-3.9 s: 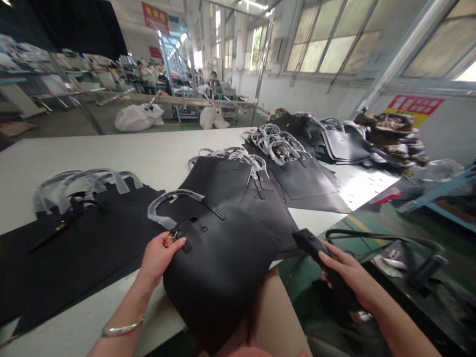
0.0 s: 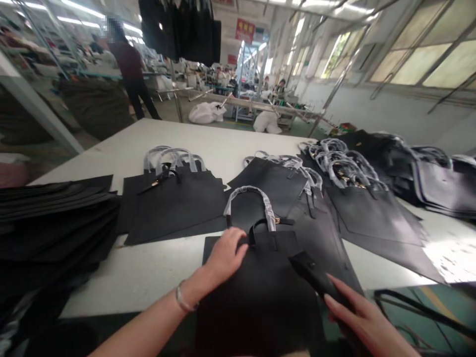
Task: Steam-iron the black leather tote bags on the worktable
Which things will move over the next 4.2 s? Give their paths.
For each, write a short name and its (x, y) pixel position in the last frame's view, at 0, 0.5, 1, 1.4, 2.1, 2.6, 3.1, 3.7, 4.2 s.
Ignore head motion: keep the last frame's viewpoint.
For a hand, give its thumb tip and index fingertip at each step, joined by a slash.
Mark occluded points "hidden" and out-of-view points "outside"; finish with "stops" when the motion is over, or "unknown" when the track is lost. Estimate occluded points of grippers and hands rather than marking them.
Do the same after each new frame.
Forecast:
black handheld steam iron: (324, 288) (301, 273) (301, 263) (301, 256) (310, 267) (285, 261) (271, 248) (244, 242) (341, 299)
black leather tote bag: (257, 293) (254, 289) (257, 291) (257, 289) (256, 288) (256, 287) (256, 286) (256, 287) (236, 255)
left hand: (242, 246)/(244, 238) (254, 282)/(259, 270) (259, 283)/(265, 267) (263, 284)/(267, 265) (263, 283)/(266, 266) (261, 286)/(264, 276) (259, 290)/(261, 284) (268, 291)/(266, 270) (258, 253)/(259, 233)
right hand: (327, 294)/(321, 277) (293, 267)/(290, 258) unknown

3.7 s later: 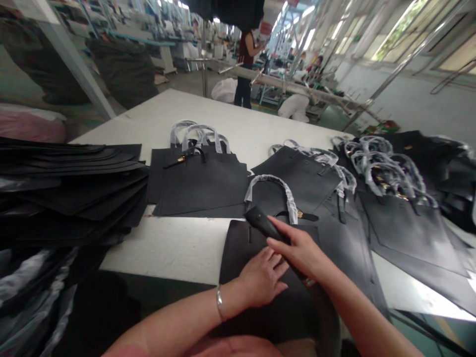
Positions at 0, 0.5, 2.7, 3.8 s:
black handheld steam iron: (275, 236) (376, 317) (266, 202) (267, 179)
black leather tote bag: (277, 280) (265, 246) (239, 232) (244, 230)
left hand: (289, 287)/(288, 266) (281, 247)/(285, 228) (239, 219)/(242, 214) (247, 229)/(249, 222)
right hand: (274, 239)/(270, 217) (376, 318)/(369, 296) (265, 205)/(263, 192) (262, 175)/(268, 169)

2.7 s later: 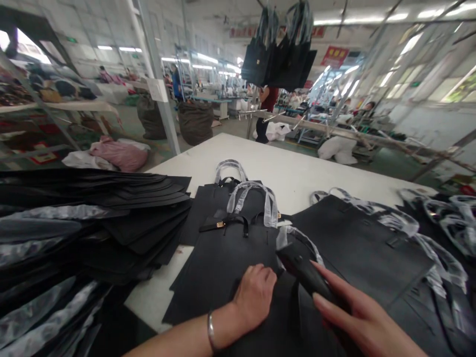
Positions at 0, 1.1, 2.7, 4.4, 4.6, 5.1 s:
black handheld steam iron: (314, 284) (314, 246) hidden outside outside outside
black leather tote bag: (275, 325) (283, 320) (249, 249) (261, 211) stops
black leather tote bag: (361, 248) (361, 248) (361, 248) (374, 307) (378, 347) (360, 334)
left hand: (270, 287)/(275, 280) (280, 305)/(284, 295) (236, 202)/(236, 194) outside outside outside
right hand: (315, 292)/(308, 263) (310, 243)/(315, 230) unknown

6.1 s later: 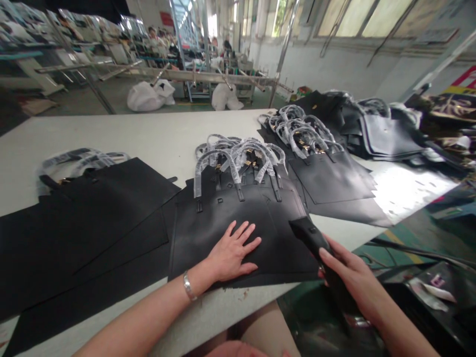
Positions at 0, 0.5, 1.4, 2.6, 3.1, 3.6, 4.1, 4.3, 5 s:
black handheld steam iron: (321, 253) (295, 240) (299, 220) (260, 239) (242, 230) (267, 251) (269, 256) (269, 254) (256, 259)
black leather tote bag: (225, 236) (241, 273) (232, 271) (240, 281) (240, 276) (229, 289) (239, 288) (243, 294) (243, 292)
left hand: (257, 268)/(261, 240) (285, 306)/(285, 271) (273, 309)/(278, 276) (294, 309)/(293, 279) (291, 306)/(290, 280) (228, 234)/(229, 235) (229, 234)/(227, 238) (229, 233)/(227, 238) (222, 253)/(216, 235)
right hand: (318, 249)/(316, 236) (289, 233)/(287, 222) (290, 211)/(289, 208) (254, 237)/(252, 222) (234, 227)/(240, 214) (266, 261)/(274, 241) (269, 267)/(273, 245) (271, 267)/(275, 244) (256, 265)/(255, 245)

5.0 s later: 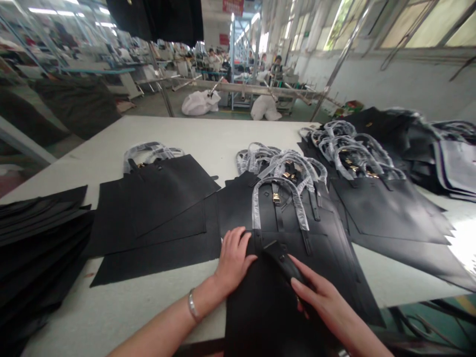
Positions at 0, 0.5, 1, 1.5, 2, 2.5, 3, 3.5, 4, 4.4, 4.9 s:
black handheld steam iron: (290, 272) (286, 264) (287, 265) (295, 261) (287, 267) (278, 266) (266, 249) (255, 258) (257, 249) (269, 258) (260, 260)
black leather tote bag: (279, 299) (277, 295) (284, 293) (286, 296) (286, 295) (286, 291) (283, 288) (279, 288) (281, 291) (281, 290) (285, 288)
left hand: (254, 256)/(251, 237) (259, 248)/(254, 239) (259, 247)/(254, 239) (259, 249)/(255, 238) (260, 251)/(258, 239) (243, 255)/(240, 245) (241, 249)/(244, 245) (241, 251)/(241, 250) (241, 251)/(241, 248) (238, 245)/(238, 242) (240, 246)/(242, 243)
right hand: (293, 278)/(289, 257) (289, 262)/(284, 248) (289, 270)/(288, 254) (290, 262)/(291, 246) (289, 267)/(288, 252) (280, 274)/(281, 253) (259, 252)/(263, 235) (251, 258)/(253, 240) (253, 250)/(257, 234) (270, 266)/(271, 247) (256, 264)/(253, 243)

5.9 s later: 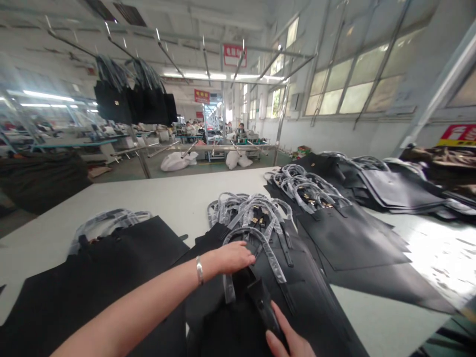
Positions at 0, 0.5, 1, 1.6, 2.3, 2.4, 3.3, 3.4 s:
black handheld steam iron: (268, 313) outside outside outside outside outside outside outside
black leather tote bag: (257, 332) outside outside outside outside outside outside outside
left hand: (243, 264)/(247, 267) (243, 315)/(241, 324) (247, 340)/(247, 339) outside/(256, 348) (237, 354)/(228, 321) (232, 347)/(220, 322) (238, 264)/(234, 285) (254, 294)/(254, 299)
right hand: (271, 334)/(269, 306) outside/(279, 332) outside/(277, 342) outside outside outside outside outside

